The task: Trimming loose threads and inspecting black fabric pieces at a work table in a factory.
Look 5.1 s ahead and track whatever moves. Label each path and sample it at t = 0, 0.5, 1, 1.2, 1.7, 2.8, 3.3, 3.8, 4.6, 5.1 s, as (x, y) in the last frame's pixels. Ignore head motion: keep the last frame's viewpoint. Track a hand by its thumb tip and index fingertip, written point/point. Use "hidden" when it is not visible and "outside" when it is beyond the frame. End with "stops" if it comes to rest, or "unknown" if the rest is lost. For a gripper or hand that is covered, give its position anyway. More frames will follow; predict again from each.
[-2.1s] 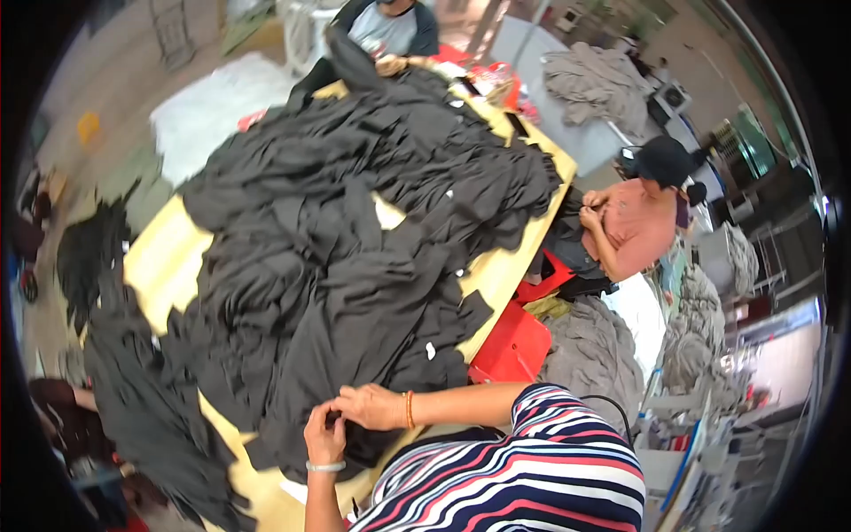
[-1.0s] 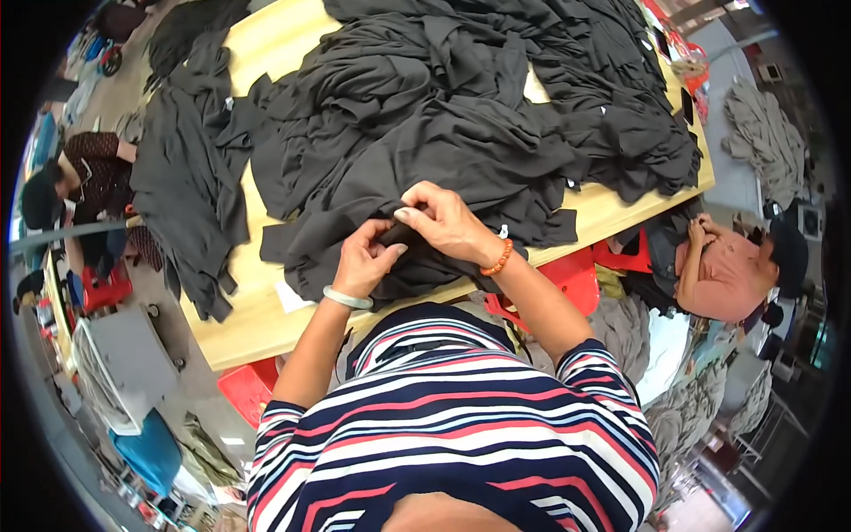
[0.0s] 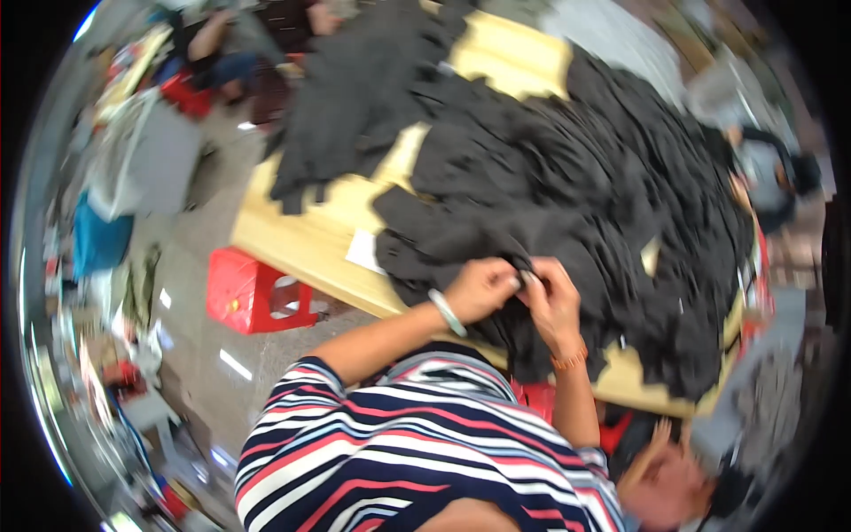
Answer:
black long-sleeved garment: (532, 266) (520, 267) (502, 273) (507, 269) (508, 267) (529, 276) (509, 266) (520, 268) (539, 283) (514, 268)
left hand: (518, 280)/(516, 286) (521, 279)/(517, 275) (508, 288)/(508, 278) (513, 280)/(511, 272) (517, 283)/(516, 277) (499, 271)/(496, 262) (501, 277)/(501, 266) (502, 270)/(504, 266) (498, 300)/(500, 290) (488, 302)/(491, 288)
right hand: (531, 277)/(530, 271) (529, 283)/(531, 283) (516, 292)/(515, 284) (530, 278)/(524, 270) (531, 284)/(526, 279) (545, 274)/(558, 274) (520, 274)/(517, 266) (516, 277)/(516, 276) (561, 260)/(558, 260) (544, 249)/(543, 252)

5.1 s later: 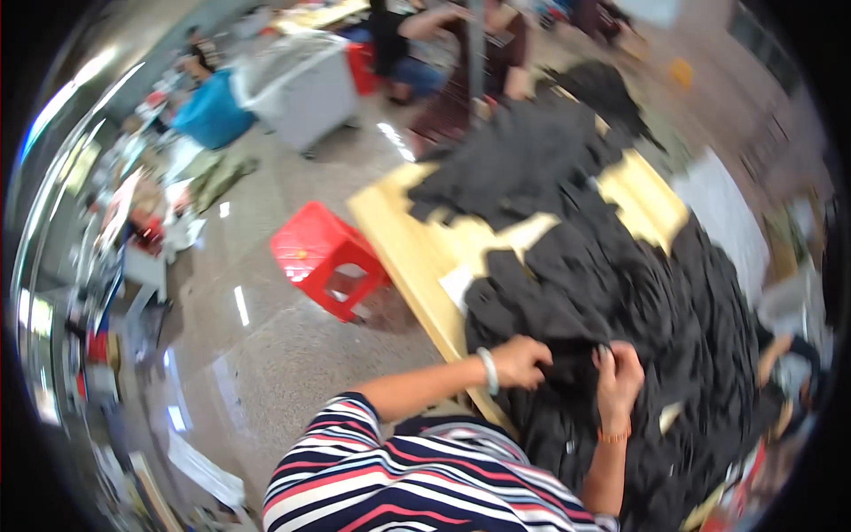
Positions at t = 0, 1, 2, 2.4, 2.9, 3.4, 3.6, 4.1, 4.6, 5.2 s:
black long-sleeved garment: (574, 356) (567, 355) (576, 367) (575, 366) (564, 371) (581, 366) (577, 367) (577, 362) (580, 365) (585, 367)
left hand: (539, 375)/(546, 366) (555, 369)/(554, 370) (547, 383)/(549, 381) (547, 384)/(553, 379) (552, 374)/(558, 370) (544, 357)/(554, 348) (540, 357)/(543, 354) (542, 354)/(542, 353) (559, 356)/(559, 354) (546, 382)/(549, 374)
right hand: (606, 349)/(604, 352) (565, 370)/(568, 367) (556, 392)/(560, 386) (559, 394)/(561, 390) (563, 386)/(569, 386) (570, 373)/(576, 377) (575, 375)/(577, 376) (550, 366)/(547, 361) (562, 363)/(560, 363) (590, 358)/(594, 360)

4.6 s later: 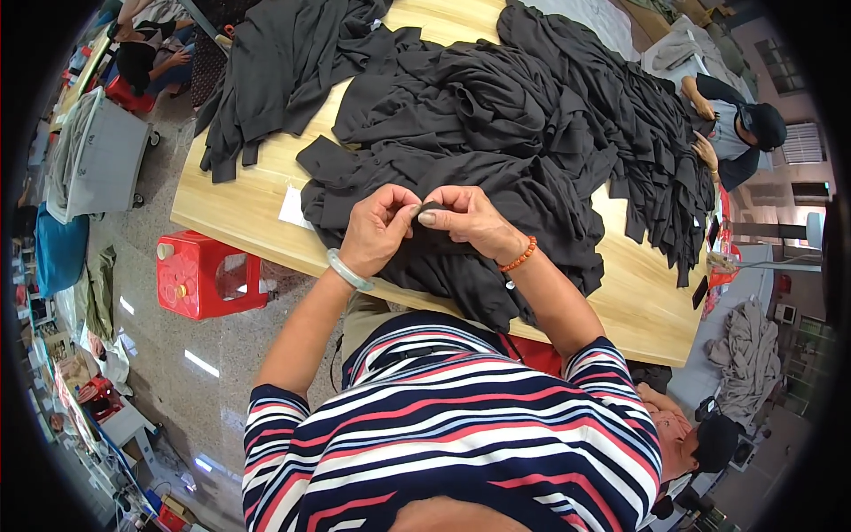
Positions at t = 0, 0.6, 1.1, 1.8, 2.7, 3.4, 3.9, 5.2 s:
black long-sleeved garment: (449, 206) (456, 206) (456, 205) (484, 205) (463, 203) (455, 207) (453, 205) (418, 212)
left hand: (420, 211)/(419, 209) (426, 246)/(424, 235) (424, 238)/(425, 236) (405, 225)/(397, 208) (422, 239)/(420, 233) (424, 242)/(425, 233) (420, 230)/(419, 224) (410, 224)/(406, 221)
right hand: (426, 217)/(426, 217) (450, 194)/(458, 193) (446, 231)/(445, 221) (432, 240)/(432, 234) (442, 240)/(439, 234) (448, 242)/(440, 235) (444, 227)/(438, 219) (427, 224)/(427, 219)

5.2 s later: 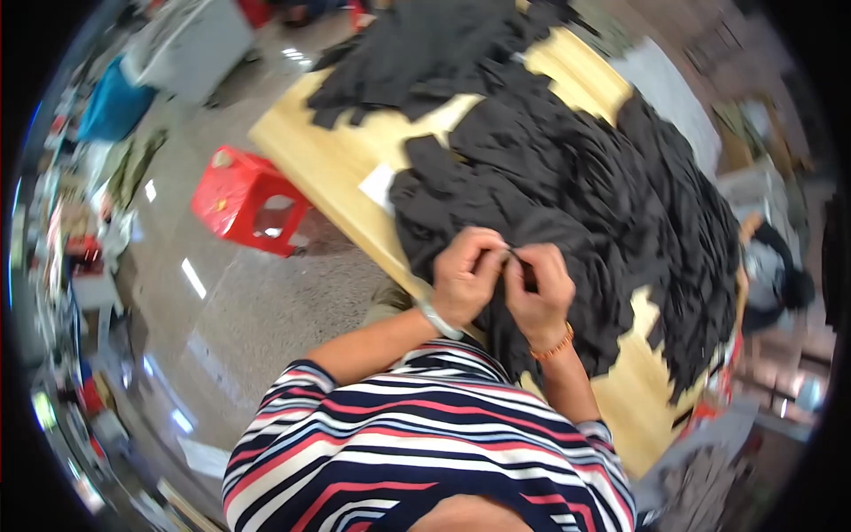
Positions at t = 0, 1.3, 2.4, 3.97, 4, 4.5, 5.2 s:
black long-sleeved garment: (512, 246) (553, 259) (586, 291) (618, 3) (618, 3) hidden hidden
black long-sleeved garment: hidden hidden hidden (508, 250) (508, 250) (486, 273) (517, 265)
left hand: (499, 253)/(499, 249) (481, 267)/(484, 256) (500, 271)/(507, 252) (444, 222)/(448, 192) (447, 220)/(452, 190) (416, 291)/(420, 279) (452, 260)/(466, 225)
right hand: (515, 259)/(520, 256) (511, 274)/(518, 271) (506, 295)/(517, 289) outside/(691, 1) outside (541, 280)/(548, 271) (601, 265)/(611, 257)

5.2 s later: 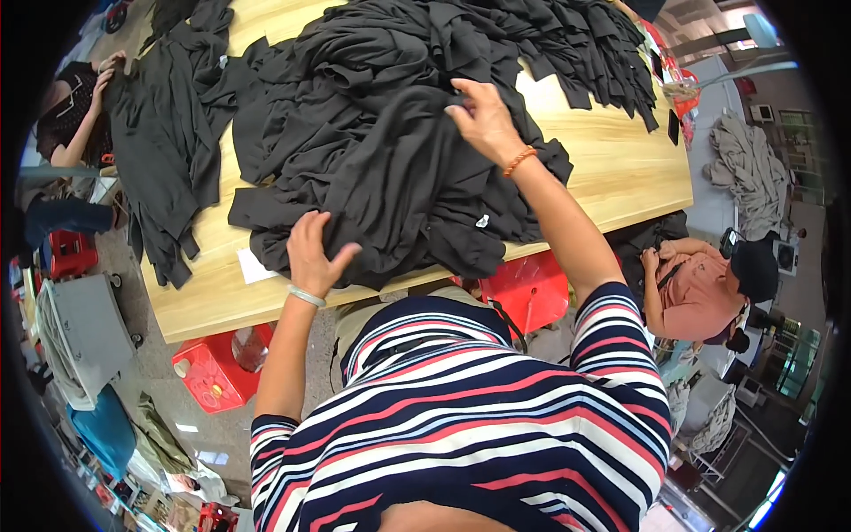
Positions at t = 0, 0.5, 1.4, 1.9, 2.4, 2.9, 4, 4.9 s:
black long-sleeved garment: (396, 186) (412, 180) (429, 171) (406, 182) (394, 173) (378, 181) (410, 175) (417, 174)
left hand: (349, 246)/(324, 215) (298, 225)/(291, 209) (347, 208)/(344, 202) (394, 226)/(380, 204) (382, 208)/(382, 199) (388, 202)/(386, 199) (368, 225)/(368, 217) (349, 225)/(353, 216)
right hand: (453, 107)/(454, 90) (390, 221)/(392, 216) (358, 210)/(360, 208) (376, 189)/(380, 193) (380, 178)/(381, 173) (398, 192)/(396, 186) (388, 222)/(383, 214) (374, 230)/(380, 218)

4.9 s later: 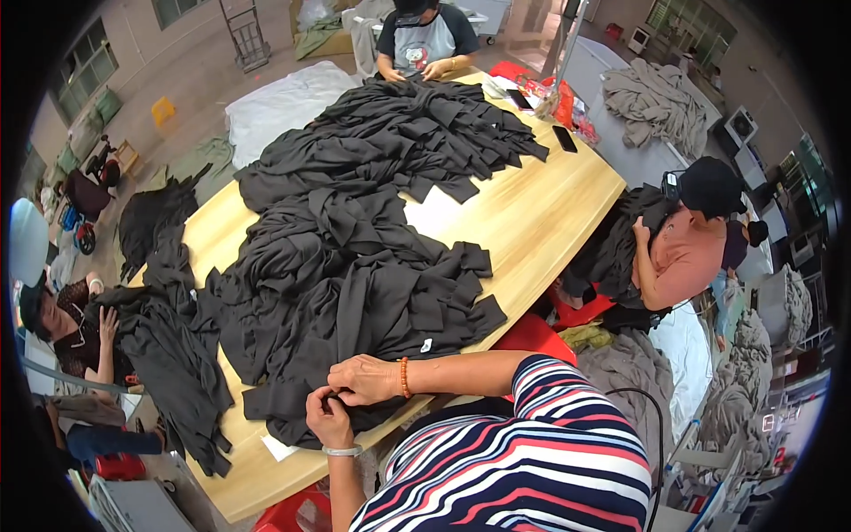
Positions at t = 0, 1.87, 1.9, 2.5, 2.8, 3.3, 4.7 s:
black long-sleeved garment: (362, 339) (343, 366) (343, 367) (344, 357) (343, 349) (338, 353) (364, 335)
left hand: (329, 398)/(328, 390) (354, 404)/(349, 397) (352, 406)/(347, 398) (338, 400)/(337, 395) (332, 401)/(316, 391) (340, 404)/(335, 398) (354, 372)/(355, 369)
right hand: (343, 394)/(344, 384) (322, 365)/(325, 362) (324, 367)/(326, 363) (342, 393)/(337, 389) (345, 399)/(339, 394) (347, 395)/(341, 392) (362, 357)/(343, 349)

